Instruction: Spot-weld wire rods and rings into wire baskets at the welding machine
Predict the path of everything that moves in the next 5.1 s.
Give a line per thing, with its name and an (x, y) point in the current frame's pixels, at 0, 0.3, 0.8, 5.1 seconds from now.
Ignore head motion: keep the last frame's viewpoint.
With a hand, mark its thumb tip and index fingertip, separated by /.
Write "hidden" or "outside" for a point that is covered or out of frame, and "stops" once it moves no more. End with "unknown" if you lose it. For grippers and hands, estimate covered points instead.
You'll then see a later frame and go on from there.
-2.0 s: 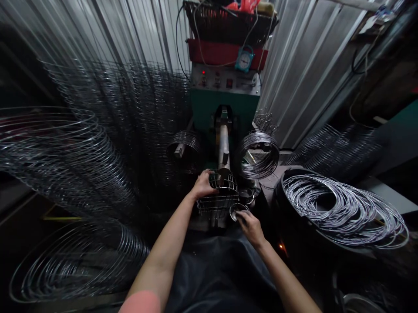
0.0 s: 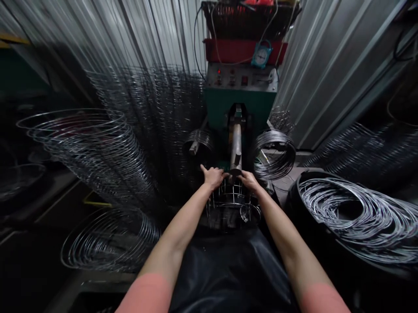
round wire basket: (230, 203) (229, 205) (220, 226) hidden
left hand: (228, 175)/(223, 178) (224, 186)/(225, 184) (206, 213)/(209, 219) (207, 243)/(198, 221)
right hand: (236, 178)/(235, 180) (240, 173)/(239, 176) (236, 193)/(236, 195) outside

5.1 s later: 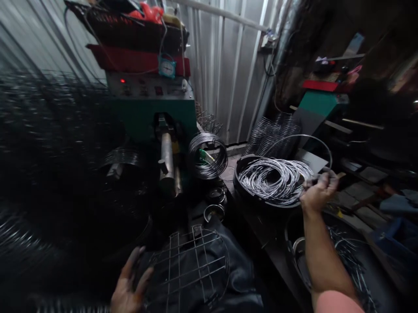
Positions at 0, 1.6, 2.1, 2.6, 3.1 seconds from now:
round wire basket frame: (189, 268) (187, 270) (185, 271) stops
large wire ring: (297, 165) (190, 271) (188, 273) (185, 277) (187, 273)
right hand: (324, 175)/(323, 170) (222, 247)/(218, 236) (223, 253)/(219, 240) (225, 274)/(219, 243) (222, 285)/(220, 241)

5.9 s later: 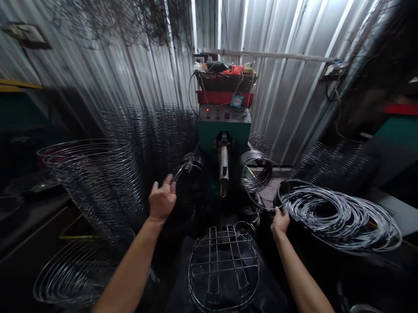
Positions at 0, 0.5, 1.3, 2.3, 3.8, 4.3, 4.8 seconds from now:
large wire ring: (263, 185) (265, 181) (270, 173) (224, 259) (221, 265) (222, 268) (224, 269)
round wire grid: (181, 172) (156, 239) (159, 255) hidden hidden hidden (144, 241)
left hand: (175, 185)/(173, 178) (164, 213)/(163, 205) (169, 235)/(168, 225) (188, 247)/(189, 246) (189, 276)/(192, 250) (194, 293)/(192, 250) (138, 241)/(139, 228)

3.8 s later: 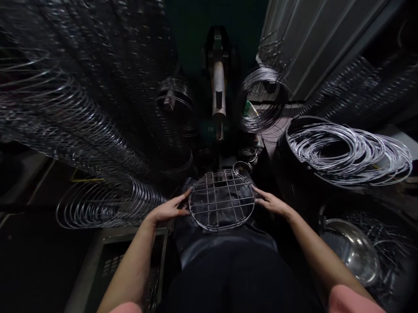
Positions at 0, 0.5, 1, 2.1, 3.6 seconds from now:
round wire grid: hidden hidden (132, 189) (221, 198) (220, 200)
left hand: (192, 210)/(194, 190) (199, 219)/(193, 189) (122, 191)/(123, 177) (193, 192)/(191, 184) (198, 180)/(193, 165)
right hand: (254, 201)/(250, 185) (249, 211)/(251, 184) (257, 203)/(254, 188) (250, 181)/(245, 176) (253, 193)/(249, 186)

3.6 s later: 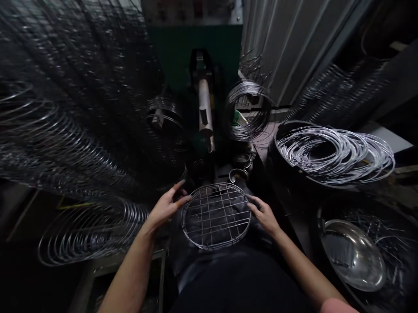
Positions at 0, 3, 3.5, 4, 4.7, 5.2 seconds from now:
round wire basket frame: (216, 216) hidden (217, 230) (213, 223) (201, 177) (205, 175)
bunch of short wire rods: hidden (354, 261) (305, 214) (277, 190) (265, 190) (244, 186)
right hand: (249, 203)/(245, 195) (350, 244)/(351, 243) (300, 205)/(298, 205) (276, 177)/(277, 178) (264, 185)/(262, 182) (242, 192)/(236, 191)

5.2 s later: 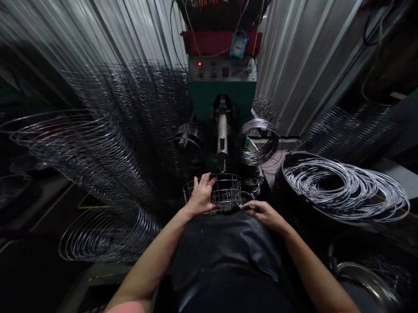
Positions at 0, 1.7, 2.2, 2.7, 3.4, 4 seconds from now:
round wire basket frame: (214, 193) (214, 188) (213, 190) (211, 191) (216, 187) (215, 183)
bunch of short wire rods: (248, 207) (225, 184) hidden hidden (231, 179) (242, 179)
left hand: (217, 205)/(216, 179) (223, 191)/(220, 169) unknown
right hand: (246, 212)/(240, 211) (224, 190)/(224, 190) unknown

